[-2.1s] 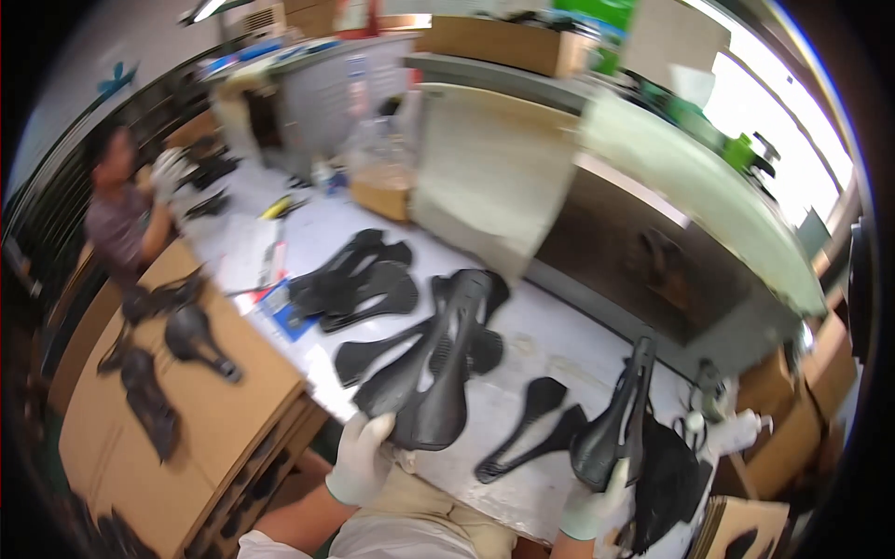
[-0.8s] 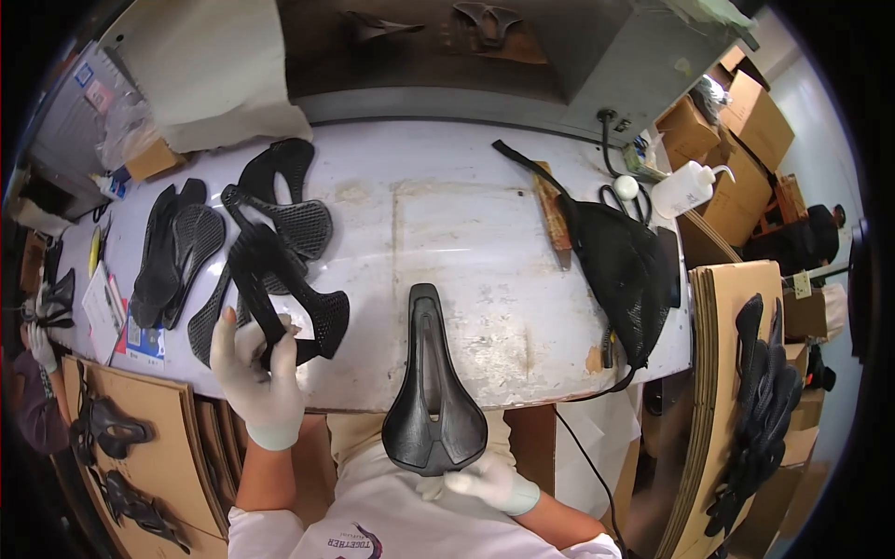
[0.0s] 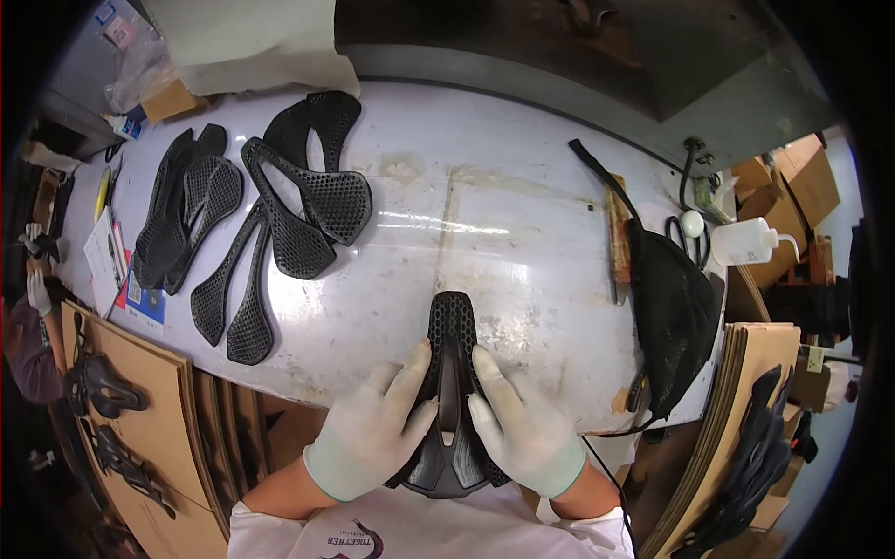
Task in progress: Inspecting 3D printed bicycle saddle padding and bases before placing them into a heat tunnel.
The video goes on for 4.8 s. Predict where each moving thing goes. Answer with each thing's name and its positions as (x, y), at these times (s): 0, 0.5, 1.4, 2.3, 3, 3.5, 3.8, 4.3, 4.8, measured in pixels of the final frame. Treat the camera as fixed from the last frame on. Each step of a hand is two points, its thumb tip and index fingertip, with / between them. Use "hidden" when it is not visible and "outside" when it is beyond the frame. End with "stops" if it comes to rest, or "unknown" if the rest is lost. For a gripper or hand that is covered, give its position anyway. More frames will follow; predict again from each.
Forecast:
black saddle base: (449, 412) (446, 399) (445, 418) (447, 424) (446, 426) (446, 428) (447, 428) (451, 421) (435, 425)
black lattice saddle padding: (449, 391) (446, 392) (448, 409) (452, 411) (453, 415) (463, 417) (466, 419) (453, 414) (427, 402)
left hand: (425, 410)/(421, 345) (428, 403)/(419, 338) (429, 409)/(422, 350) (436, 373)/(450, 317) (436, 372)/(450, 321) (438, 371)/(450, 321) (440, 376)/(454, 325) (419, 444)/(429, 387) (315, 462)/(372, 412)
right hand: (475, 404)/(481, 349) (474, 399)/(475, 345) (457, 414)/(470, 359) (487, 508)/(475, 463) (480, 507)/(467, 469) (460, 513)/(453, 471) (472, 487)/(455, 468) (461, 506)/(461, 457) (461, 494)/(458, 458)

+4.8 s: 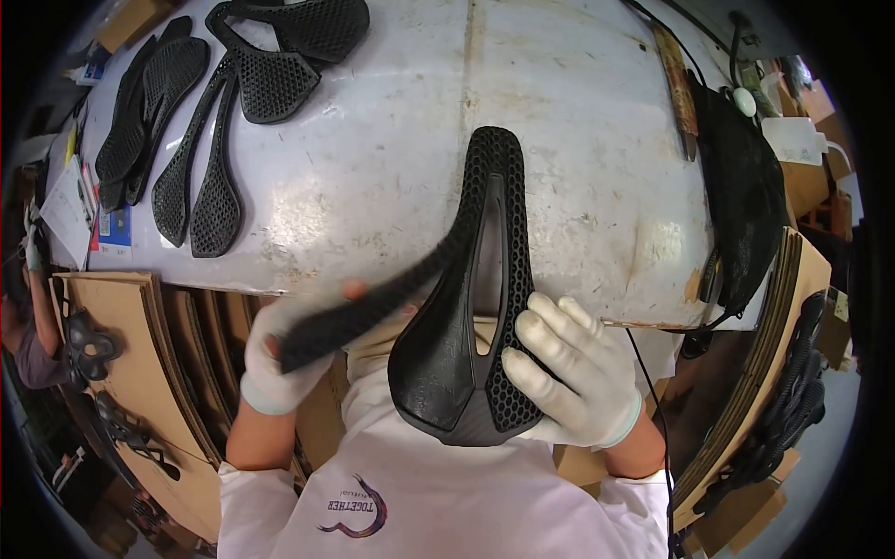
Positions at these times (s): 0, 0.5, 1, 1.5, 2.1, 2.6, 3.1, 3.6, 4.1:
black saddle base: (473, 310) (485, 307) (482, 299) (473, 296) (466, 295) (468, 296) (447, 381) (461, 410) (450, 398)
black lattice saddle padding: (459, 279) (474, 298) (478, 294) (473, 290) (467, 288) (466, 288) (447, 374) (461, 403) (449, 388)
left hand: (294, 377)/(381, 294) (412, 438)/(427, 360) (414, 445)/(436, 363) (410, 381)/(427, 375) (413, 384)/(443, 386) (408, 342)/(407, 260) (443, 383)/(435, 297) (452, 421)/(458, 323) (445, 422)/(450, 373)
right hand: (512, 412)/(508, 357) (526, 389)/(507, 356) (523, 385)/(502, 358) (519, 394)/(499, 359) (496, 406)/(495, 369) (506, 389)/(494, 355) (492, 467)/(480, 435) (470, 406)/(455, 349) (448, 436)/(468, 360)

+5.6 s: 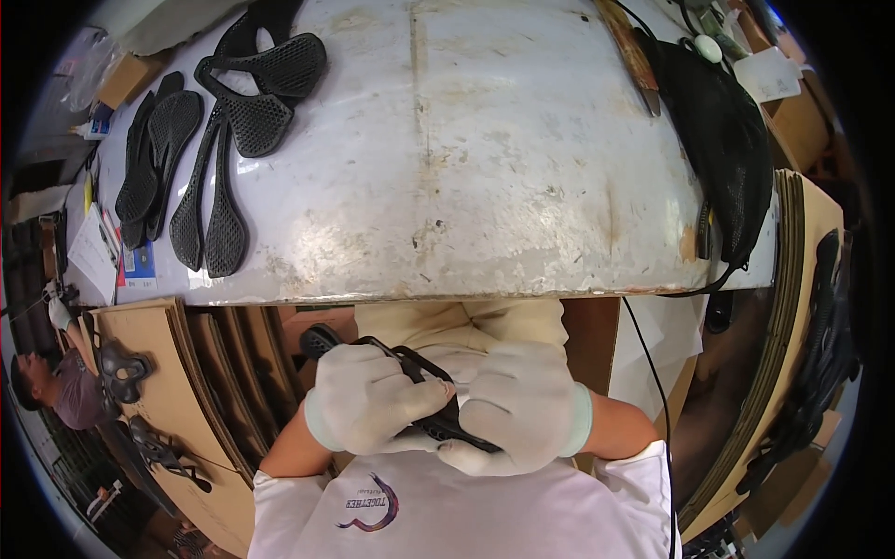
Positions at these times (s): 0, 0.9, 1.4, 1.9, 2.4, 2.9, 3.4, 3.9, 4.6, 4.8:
black saddle base: (427, 394) (414, 373) (418, 386) (419, 354) (451, 329) (434, 318) (420, 316) (419, 308) stops
black lattice saddle padding: (441, 426) (396, 382) (416, 401) (415, 387) (440, 368) (430, 364) (409, 360) (405, 351) (398, 343) (400, 343)
left hand: (441, 431)/(444, 391) (259, 392)/(327, 359) (296, 394)/(350, 360) (349, 421)/(368, 366) (413, 423)/(409, 348) (387, 383)/(388, 348) (378, 373)/(367, 346) (386, 368)/(358, 342) (413, 359)/(366, 321) (423, 364)/(359, 324)
right hand: (435, 450)/(478, 418) (563, 412)/(555, 382) (550, 471)/(559, 397) (474, 408)/(507, 334) (463, 382)/(542, 338) (456, 377)/(550, 345) (442, 375)/(535, 345) (431, 369)/(530, 332) (439, 357)/(523, 308) (439, 363)/(525, 311)

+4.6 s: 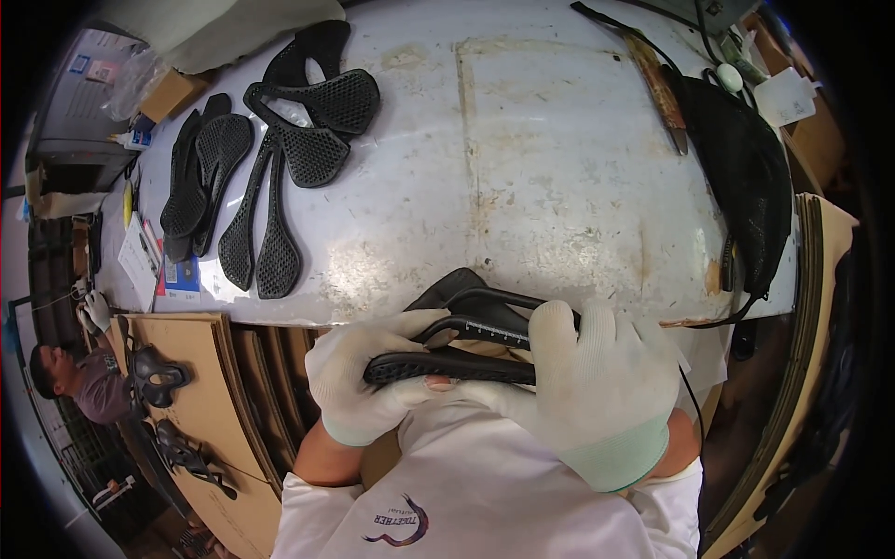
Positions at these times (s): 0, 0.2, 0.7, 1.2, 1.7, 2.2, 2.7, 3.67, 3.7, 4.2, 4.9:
black saddle base: (464, 333) (467, 332) (476, 332) (501, 279) (474, 284) (482, 329) (506, 410) (508, 373) (511, 371) (515, 368) (518, 369)
black lattice saddle padding: (447, 369) (449, 369) (466, 367) (509, 282) (493, 286) (469, 329) (496, 414) (520, 405) (527, 400) (549, 400) (549, 415)
left hand: (462, 384)/(418, 349) (469, 388)/(411, 351) (459, 398)/(441, 344) (458, 394)/(421, 261) (496, 416)/(484, 295) (471, 400)/(475, 339) (469, 457)/(489, 430) (505, 434)/(511, 380) (508, 433)/(514, 377) (515, 441)/(531, 385) (525, 442)/(534, 390)
right hand: (482, 383)/(560, 340) (482, 388)/(562, 343) (496, 384)/(572, 342) (542, 337)/(571, 284) (523, 348)/(502, 308) (562, 362)/(586, 251) (550, 427)/(550, 395) (542, 414)/(541, 367) (536, 416)/(545, 359) (528, 416)/(570, 365) (543, 423)/(557, 398)

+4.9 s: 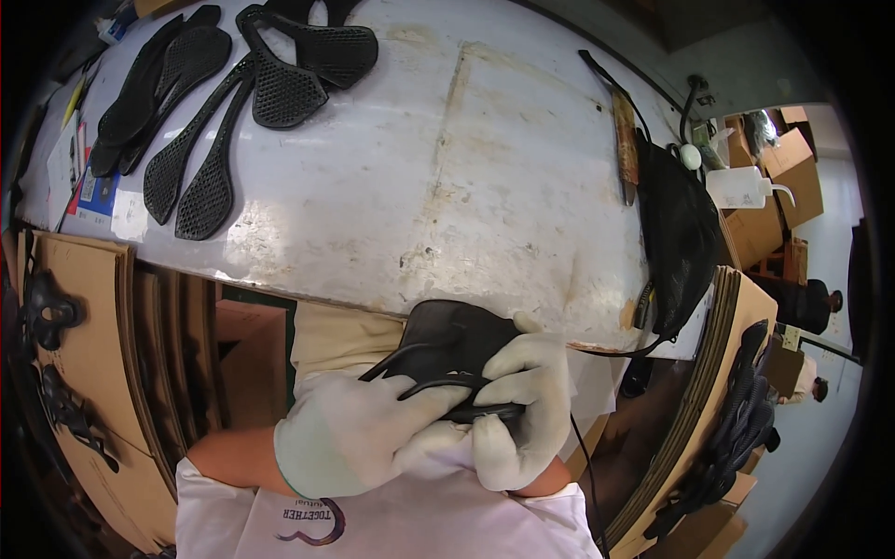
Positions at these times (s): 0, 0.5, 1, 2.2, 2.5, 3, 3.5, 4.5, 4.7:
black saddle base: (447, 363) (442, 363) (432, 356) (426, 412) (427, 397) (434, 396) (447, 402) (445, 395) (443, 395)
black lattice saddle padding: (475, 412) (452, 415) (435, 400) (425, 419) (426, 406) (433, 405) (443, 409) stops
left hand: (447, 437)/(459, 387) (446, 439)/(442, 394) (424, 432)/(423, 385) (414, 446)/(424, 388) (423, 381)/(419, 342) (418, 383)/(410, 329) (447, 406)/(441, 344) (438, 357)/(417, 352) (430, 376)/(421, 356)
right hand: (471, 419)/(486, 396) (458, 422)/(472, 394) (435, 424)/(458, 367) (442, 424)/(454, 402) (453, 380)/(459, 361) (457, 364)/(465, 327) (466, 391)/(478, 354) (494, 358)/(463, 366) (516, 360)/(462, 349)

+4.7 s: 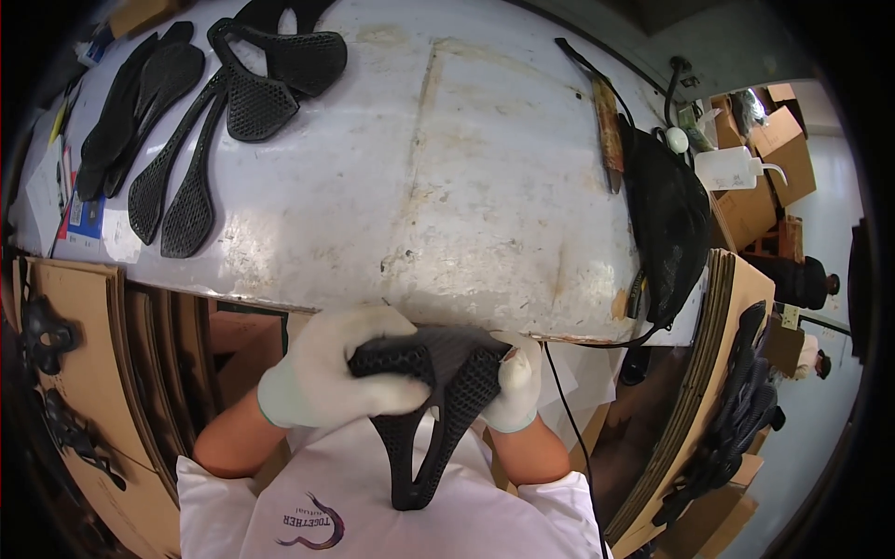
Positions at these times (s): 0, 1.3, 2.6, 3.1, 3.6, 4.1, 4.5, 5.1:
black saddle base: hidden hidden outside outside outside outside outside (450, 58)
black lattice saddle padding: hidden hidden outside outside (494, 73) (431, 180) stops
black lattice saddle padding: (179, 175) (371, 193) (496, 192) (553, 211) (696, 90) outside outside hidden
left hand: (414, 382)/(405, 361) (283, 161)/(310, 118) (450, 193)/(477, 148) outside (452, 170)/(442, 87) (327, 263)/(299, 220) (339, 278)/(315, 240) (120, 420)/(116, 399)
right hand: (503, 359)/(450, 349) (492, 336)/(477, 340) (556, 229)/(542, 218) (593, 287)/(582, 265) (746, 205)/(723, 192) outside outside (554, 117)/(520, 86)

